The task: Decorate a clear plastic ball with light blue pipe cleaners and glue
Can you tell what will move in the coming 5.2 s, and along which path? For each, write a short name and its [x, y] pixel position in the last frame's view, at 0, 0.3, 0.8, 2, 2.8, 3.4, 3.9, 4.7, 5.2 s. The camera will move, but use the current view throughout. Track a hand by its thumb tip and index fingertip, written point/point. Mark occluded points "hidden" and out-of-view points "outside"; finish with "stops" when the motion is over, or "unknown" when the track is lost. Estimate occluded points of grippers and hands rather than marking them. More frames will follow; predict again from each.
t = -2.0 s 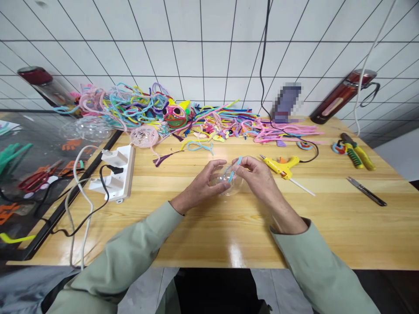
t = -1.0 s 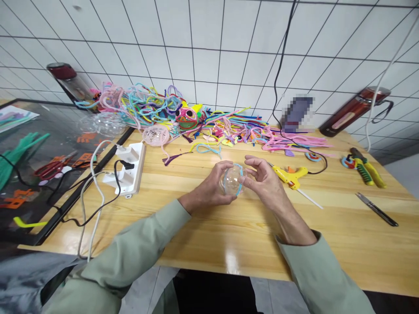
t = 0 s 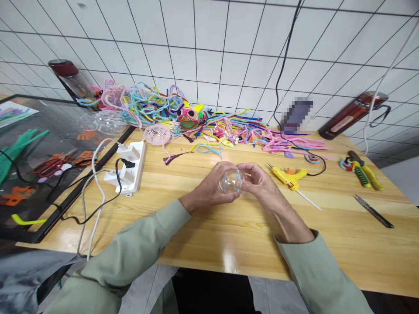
clear plastic ball with light blue pipe cleaner: [232, 181] [231, 181] [231, 182] [232, 180] [228, 179] [227, 174] [226, 173] [229, 178] [230, 178]
yellow hot glue gun: [289, 177] [289, 177] [289, 177] [289, 177] [289, 177] [285, 177] [298, 155] [270, 174] [271, 173]
left hand: [238, 195]/[240, 170] [239, 195]/[240, 170] [239, 195]/[240, 171] [235, 193]/[234, 166] [234, 190]/[230, 163] [233, 188]/[225, 159] [233, 187]/[225, 158] [237, 192]/[230, 159] [236, 193]/[233, 161]
right hand: [234, 182]/[237, 169] [234, 183]/[238, 168] [235, 183]/[237, 168] [231, 187]/[234, 166] [279, 191]/[274, 188] [292, 179]/[281, 172] [285, 162]/[284, 159] [264, 182]/[261, 186] [266, 180]/[259, 180]

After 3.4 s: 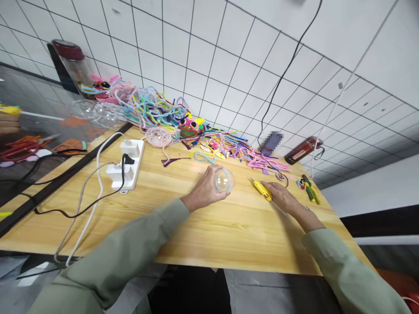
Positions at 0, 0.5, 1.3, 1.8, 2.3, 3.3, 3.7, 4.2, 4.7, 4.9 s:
yellow hot glue gun: [263, 189] [274, 172] [257, 183] [257, 182] [256, 185] stops
left hand: [227, 193]/[223, 168] [226, 192]/[223, 167] [229, 196]/[227, 168] [229, 197]/[230, 170] [229, 197]/[230, 172] [231, 198]/[231, 172] stops
right hand: [268, 191]/[259, 185] [265, 176]/[264, 174] [252, 189]/[248, 193] [254, 187]/[246, 188] [254, 193]/[247, 195] [250, 193]/[250, 201] [252, 192]/[250, 200] [252, 194]/[246, 196] stops

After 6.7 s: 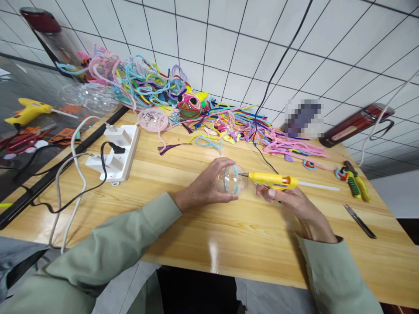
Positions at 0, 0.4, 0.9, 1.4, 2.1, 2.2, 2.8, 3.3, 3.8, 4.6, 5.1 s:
right hand: [268, 191]/[261, 193] [266, 193]/[260, 194] [268, 191]/[261, 192] [266, 193]/[261, 194] [267, 192]/[262, 195] [267, 191]/[262, 194] [267, 192]/[262, 195] [270, 193]/[264, 195] [270, 196]/[273, 204] [267, 196]/[266, 201] [270, 194]/[265, 196]

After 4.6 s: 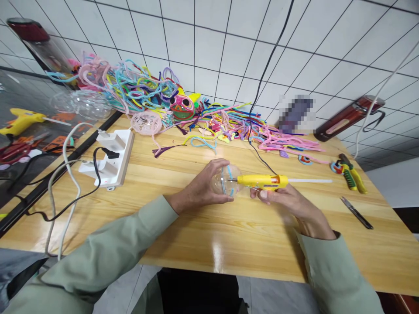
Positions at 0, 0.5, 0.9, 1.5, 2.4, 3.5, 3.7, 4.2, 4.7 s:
yellow hot glue gun: [262, 181] [269, 180] [271, 180] [264, 180] [269, 181] [275, 184] stops
right hand: [261, 193]/[261, 198] [264, 191]/[260, 193] [263, 192]/[259, 195] [258, 192]/[263, 199] [265, 191]/[263, 195] [266, 195]/[262, 190] stops

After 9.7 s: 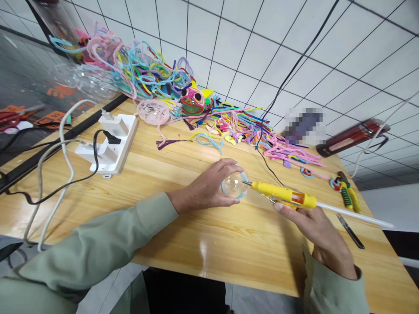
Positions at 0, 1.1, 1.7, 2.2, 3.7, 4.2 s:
yellow hot glue gun: [283, 195] [283, 195] [283, 196] [300, 171] [270, 190] [270, 190]
left hand: [237, 202]/[245, 172] [237, 201]/[246, 172] [237, 201]/[245, 171] [237, 200]/[245, 171] [237, 208]/[249, 182] [237, 208]/[249, 184]
right hand: [270, 203]/[271, 194] [271, 203]/[270, 193] [273, 204]/[272, 199] [291, 184]/[288, 175] [247, 184]/[251, 186] [250, 186]/[252, 189]

